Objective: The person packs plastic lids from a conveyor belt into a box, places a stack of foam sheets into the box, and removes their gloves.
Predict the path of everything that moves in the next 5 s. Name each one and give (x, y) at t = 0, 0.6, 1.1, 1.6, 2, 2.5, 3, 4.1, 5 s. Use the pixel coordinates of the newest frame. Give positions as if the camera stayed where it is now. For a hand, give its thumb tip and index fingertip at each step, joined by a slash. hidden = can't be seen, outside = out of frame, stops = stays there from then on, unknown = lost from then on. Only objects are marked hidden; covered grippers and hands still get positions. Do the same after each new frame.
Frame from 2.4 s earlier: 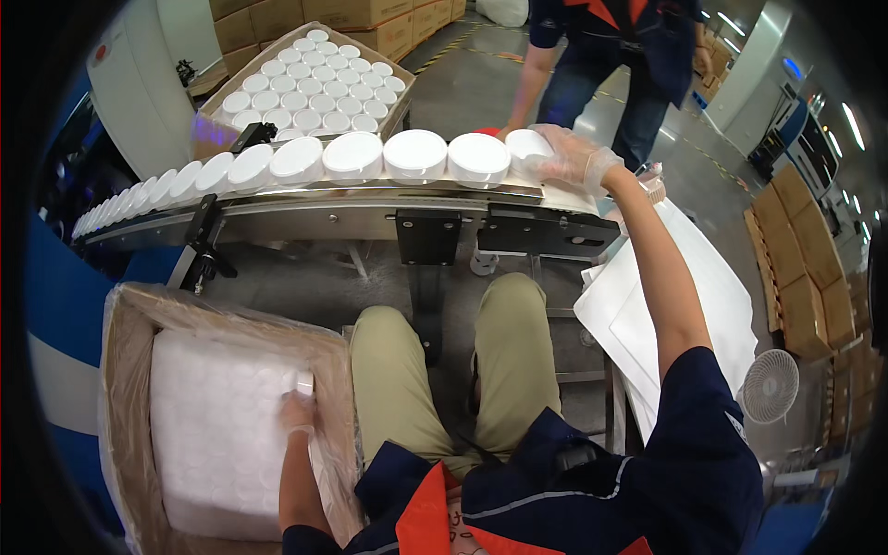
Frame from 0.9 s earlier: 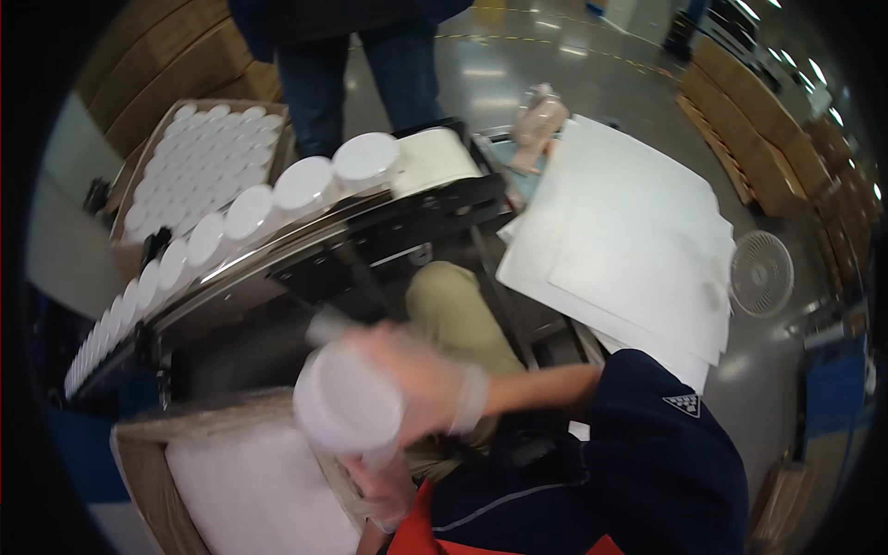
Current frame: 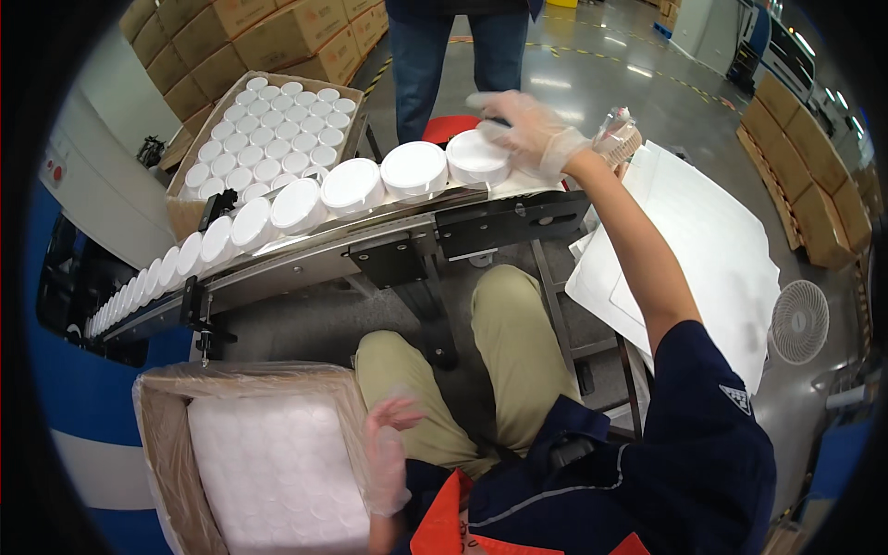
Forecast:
white foam sheet: (272, 469) (272, 469) (274, 473) (261, 504) (249, 444) (643, 212) (670, 263) stops
white plastic lids: (477, 157) (498, 162) (450, 174) (450, 174) (450, 174) (450, 174) (450, 174) (450, 174) hidden
white plastic lids: hidden hidden hidden hidden hidden hidden hidden (217, 524) (363, 188)
left hand: (388, 430)/(393, 399) (290, 518)/(293, 516) (291, 550)/(287, 541) outside/(286, 551) (432, 472)/(392, 457) (453, 476)/(442, 442) (309, 449)/(292, 440) (231, 519)/(214, 543) (372, 265)/(313, 236)
right hand: (482, 130)/(482, 106) (526, 159)/(545, 113) (522, 184)/(548, 139) (416, 407)/(400, 367) (362, 459)/(335, 421) (693, 328)/(684, 322) (701, 354)/(692, 343) (418, 392)/(419, 369) (456, 144)/(457, 124)

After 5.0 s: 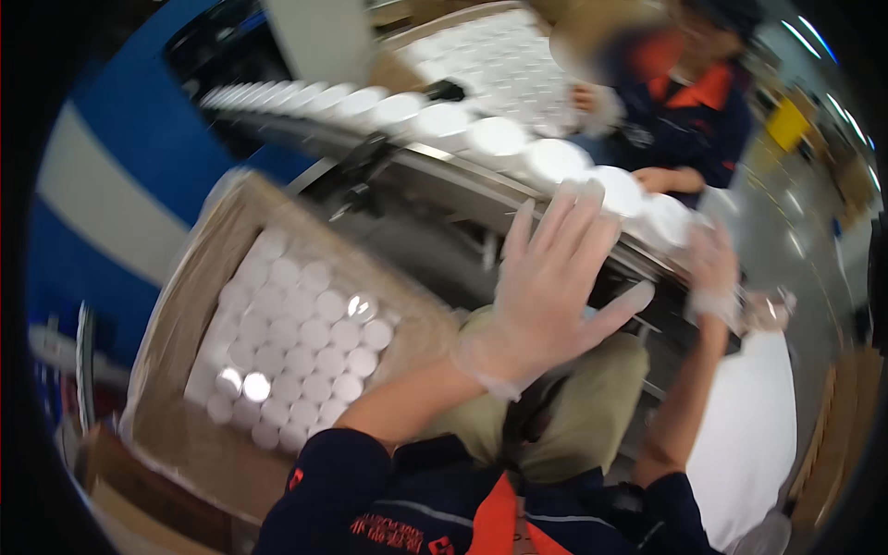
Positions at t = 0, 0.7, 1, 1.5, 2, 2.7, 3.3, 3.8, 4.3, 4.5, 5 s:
white plastic lids: (663, 222) (628, 198) (628, 198) hidden hidden hidden hidden hidden hidden hidden hidden
white plastic lids: hidden (242, 299) (248, 289) (735, 247) (709, 250) (675, 228) (675, 228) hidden hidden hidden hidden
white plastic lids: hidden hidden hidden hidden hidden (265, 317) (268, 311) (267, 290) (743, 254) (724, 253) (668, 228)
left hand: (622, 284)/(603, 220) (262, 288)/(226, 304) (270, 289)/(228, 294) (727, 273)/(714, 208) (684, 225)/(670, 175) (297, 308)/(270, 307) (294, 290)/(255, 297) (291, 285)/(238, 294) (717, 291)/(732, 211) (706, 287)/(721, 216) (482, 305)/(468, 260)
right hand: (708, 236)/(715, 218) (648, 324)/(655, 294) (638, 361)/(652, 321) (746, 276)/(764, 248) (733, 241)/(724, 262) (676, 334)/(685, 303) (626, 336)/(629, 304) (602, 367)/(616, 326) (748, 269)/(761, 244) (735, 247)/(730, 247) (706, 279)/(724, 259)

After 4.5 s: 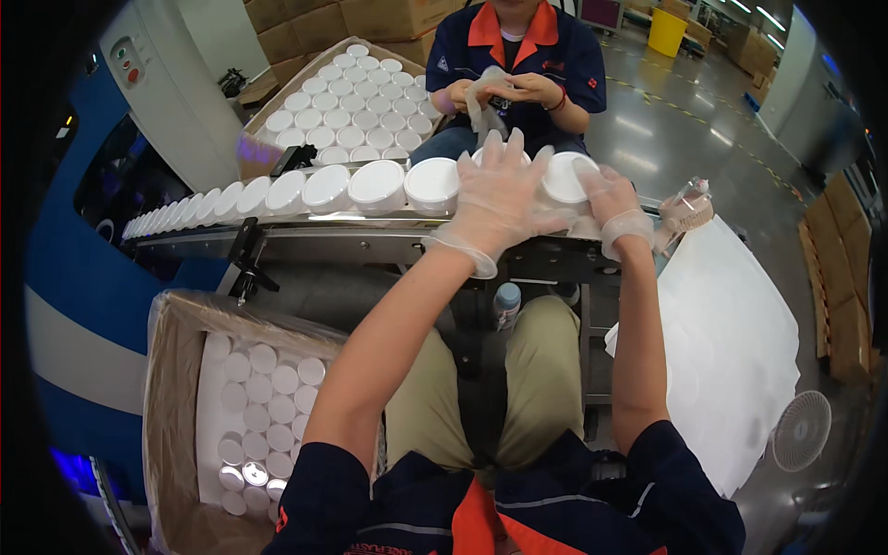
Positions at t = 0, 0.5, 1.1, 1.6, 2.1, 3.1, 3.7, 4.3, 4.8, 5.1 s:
white plastic lids: (562, 178) (465, 191) (465, 191) (465, 191) hidden hidden hidden hidden hidden hidden
white plastic lids: hidden hidden (238, 481) (219, 469) (503, 219) (491, 183) stops
white plastic lids: hidden hidden hidden hidden hidden (224, 443) (231, 437) (227, 403) (284, 379) (331, 347)
left hand: (561, 218)/(542, 146) (352, 334)/(324, 304) (245, 464)/(228, 485) (229, 453)/(208, 481) (516, 258)/(482, 174) (287, 392)/(282, 388) (247, 437)/(227, 436) (234, 399)/(218, 403) (291, 401)/(314, 373) (239, 360)/(236, 365)
right hand: (578, 165)/(584, 168) (554, 211)/(570, 182) (484, 322)/(477, 290) (470, 345)/(457, 313) (532, 232)/(549, 181) (582, 257)/(583, 225) (501, 328)/(494, 297) (455, 344)/(442, 321) (309, 401)/(324, 349) (347, 384)/(356, 311)

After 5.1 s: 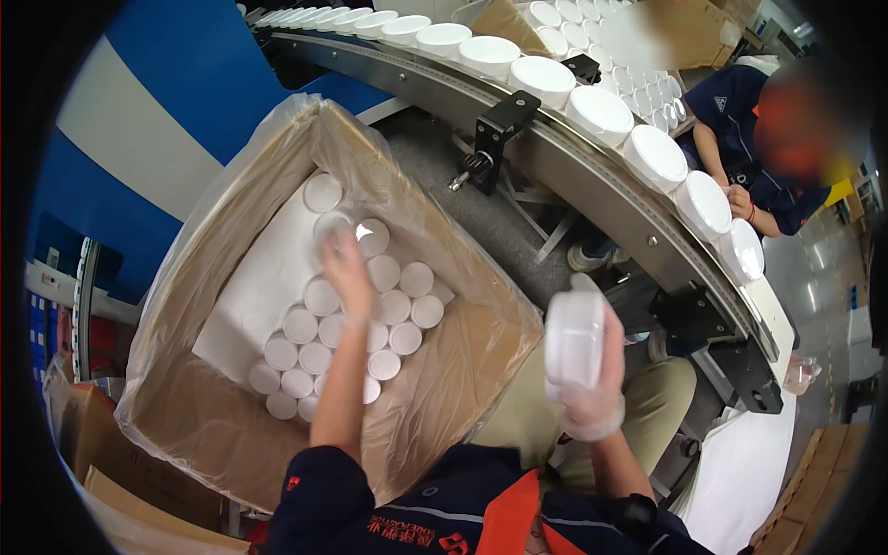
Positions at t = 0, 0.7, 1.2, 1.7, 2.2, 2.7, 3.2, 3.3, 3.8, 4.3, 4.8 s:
white plastic lids: (574, 339) (763, 252) (762, 291) (762, 291) hidden hidden hidden hidden hidden hidden hidden
white plastic lids: (333, 230) (328, 226) (405, 345) (467, 403) (747, 359) (765, 278) (777, 331) (777, 331) (777, 331) (777, 331) hidden
white plastic lids: hidden hidden hidden (239, 450) (274, 350) (271, 350) (439, 378) (489, 406) (526, 391) (805, 338) (763, 281)
white plastic lids: hidden hidden hidden hidden hidden (294, 364) (294, 364) (294, 364) (294, 364) (317, 295) (344, 332)
left hand: (349, 233)/(333, 232) (331, 218)/(311, 221) (387, 348)/(400, 336) (464, 451)/(474, 406) (288, 347)/(252, 325) (279, 361)/(252, 348) (433, 370)/(419, 350) (492, 374)/(461, 341) (491, 400)/(490, 363) (323, 303)/(295, 282) (351, 345)/(340, 334)
right hand: (544, 378)/(592, 298) (748, 275)/(786, 232) (557, 392)/(608, 302) (455, 424)/(494, 334) (714, 352)/(785, 315) (764, 291)/(771, 256) (536, 428)/(583, 352) (495, 416)/(555, 333) (505, 404)/(566, 326) (785, 338)/(835, 321) (773, 286)/(774, 244)

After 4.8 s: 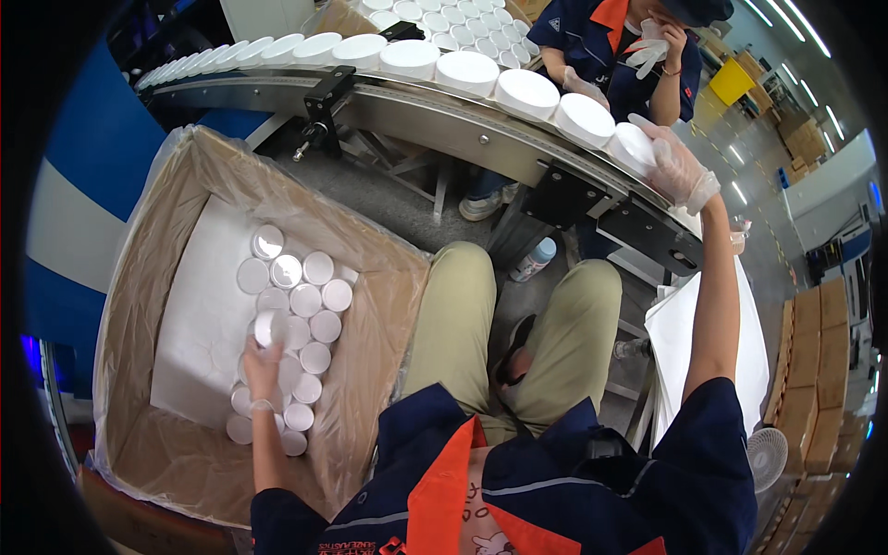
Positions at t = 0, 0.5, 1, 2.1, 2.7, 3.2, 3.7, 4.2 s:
white plastic lids: (633, 148) (667, 171) (667, 171) hidden hidden hidden hidden hidden
white plastic lids: (269, 330) (380, 311) (419, 307) (666, 160) (672, 174) stops
white plastic lids: hidden hidden hidden (338, 358) (359, 343) (412, 305) (497, 290) (701, 178)
white plastic lids: hidden hidden hidden hidden hidden (250, 371) (252, 348) (253, 338)
left hand: (279, 340)/(269, 336) (373, 325)/(375, 304) (328, 327)/(313, 315) (344, 367)/(321, 353) (374, 356)/(351, 357) (416, 334)/(413, 309) (259, 318)/(229, 313) (255, 348)/(236, 335)
right hand: (646, 149)/(638, 117) (446, 327)/(452, 253) (424, 311)/(426, 265) (663, 174)/(681, 136) (708, 169)/(684, 148) (413, 343)/(418, 282) (477, 309)/(474, 254) (691, 189)/(724, 159)

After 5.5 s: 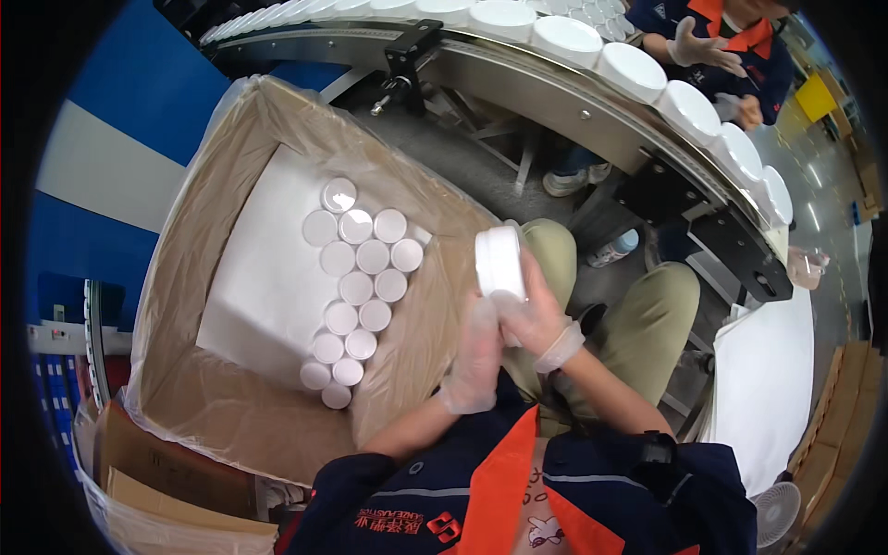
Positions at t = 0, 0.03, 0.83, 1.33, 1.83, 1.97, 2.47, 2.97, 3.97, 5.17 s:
white plastic lids: (499, 264) (491, 264) (564, 272) (813, 180) (767, 187) (775, 187) (775, 187) (775, 187) (775, 187) hidden
white plastic lids: (339, 194) (339, 194) (334, 199) (406, 293) (424, 300) (426, 307) (477, 265) (480, 278) (786, 192) (769, 194)
white plastic lids: hidden hidden hidden hidden hidden hidden hidden hidden (385, 286) (548, 283)
left hand: (481, 305)/(492, 277) (471, 303)/(489, 274) (340, 207)/(312, 193) (401, 285)/(385, 276) (439, 318)/(412, 307) (432, 319)/(409, 312) (456, 293)/(475, 272) (299, 244)/(284, 239) (377, 290)/(376, 284) (533, 334)/(537, 302)
right hand: (486, 303)/(514, 241) (480, 302)/(507, 242) (535, 325)/(568, 246) (788, 203)/(822, 176) (761, 189)/(762, 166) (780, 181)/(778, 149) (488, 301)/(518, 235) (453, 322)/(480, 256) (773, 216)/(813, 181) (535, 315)/(566, 245)

